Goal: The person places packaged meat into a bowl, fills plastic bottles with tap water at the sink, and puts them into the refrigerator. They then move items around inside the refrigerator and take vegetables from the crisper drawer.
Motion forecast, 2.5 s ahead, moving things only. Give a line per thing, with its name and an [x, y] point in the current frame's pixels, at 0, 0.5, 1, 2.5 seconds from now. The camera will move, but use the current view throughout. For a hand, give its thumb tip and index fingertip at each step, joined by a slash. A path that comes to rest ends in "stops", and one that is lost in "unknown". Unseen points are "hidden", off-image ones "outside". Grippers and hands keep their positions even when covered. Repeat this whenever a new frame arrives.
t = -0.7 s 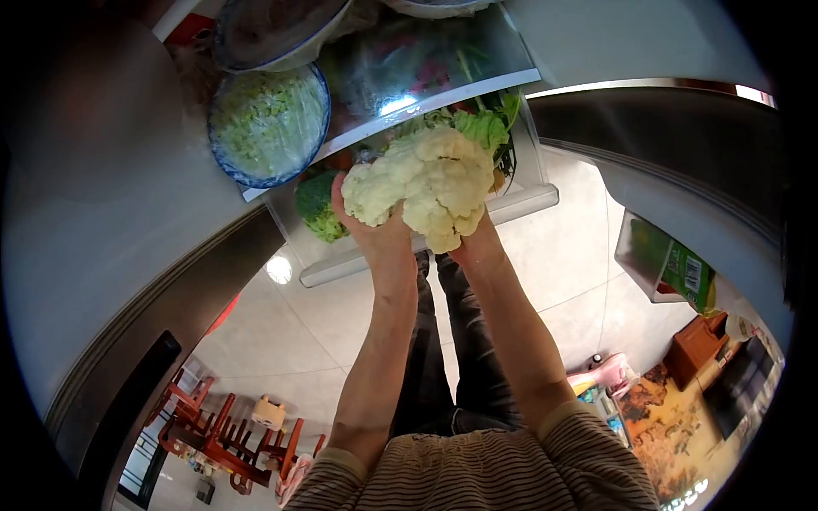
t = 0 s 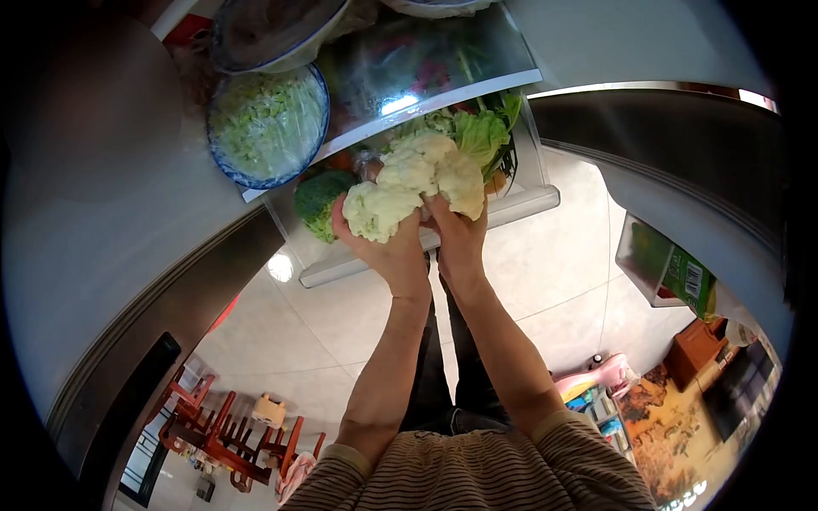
white cauliflower head: [415, 183] [415, 179] [411, 173] [345, 262]
left hand: [409, 206]/[345, 195] [412, 202]/[355, 188] [405, 195]/[360, 189] [315, 255]/[344, 229]
right hand: [428, 196]/[451, 168] [423, 195]/[455, 165] [422, 186]/[452, 160] [406, 128]/[398, 119]

